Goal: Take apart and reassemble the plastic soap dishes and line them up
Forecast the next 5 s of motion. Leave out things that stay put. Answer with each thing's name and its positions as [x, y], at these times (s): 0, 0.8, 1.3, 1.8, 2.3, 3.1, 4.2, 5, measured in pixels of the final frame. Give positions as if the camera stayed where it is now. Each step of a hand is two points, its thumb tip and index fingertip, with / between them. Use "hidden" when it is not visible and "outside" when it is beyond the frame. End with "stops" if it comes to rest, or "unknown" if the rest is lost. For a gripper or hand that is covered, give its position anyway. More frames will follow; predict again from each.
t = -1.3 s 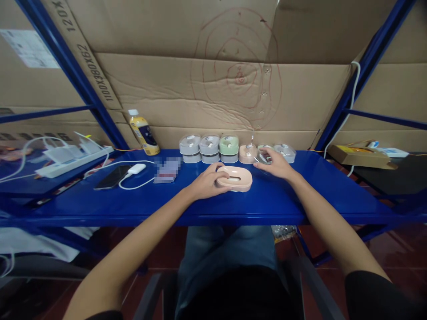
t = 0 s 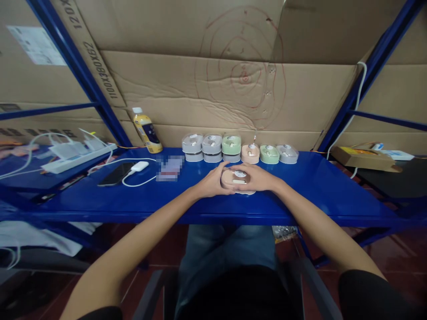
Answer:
clear soap dish lid: [237, 175] [288, 132] [286, 142] stops
pink slotted soap dish tray: [238, 180] [287, 135] [286, 147] stops
cream soap dish base: [239, 188] [286, 142] [286, 151] [289, 153] stops
clear soap dish lid: [250, 150] [250, 150] [250, 150] [249, 153] [235, 170] [257, 157] [237, 173] [241, 175]
pink slotted soap dish tray: [250, 155] [250, 155] [250, 155] [248, 157] [236, 176] [221, 159] [237, 179] [241, 179]
cream soap dish base: [250, 161] [250, 161] [250, 161] [247, 164] [240, 186] [237, 185] [237, 185] [242, 188]
left hand: [235, 194]/[231, 161] [229, 181]/[226, 165] [229, 183]/[226, 166] [229, 183]/[226, 166] [231, 193]/[229, 160] [220, 169]/[219, 164] [232, 194]/[230, 162] [228, 183]/[226, 161]
right hand: [234, 189]/[228, 168] [280, 144]/[296, 131] [278, 147]/[295, 140] [240, 167]/[245, 157] [235, 183]/[230, 157] [253, 164]/[253, 149] [241, 184]/[230, 163] [244, 194]/[234, 166]

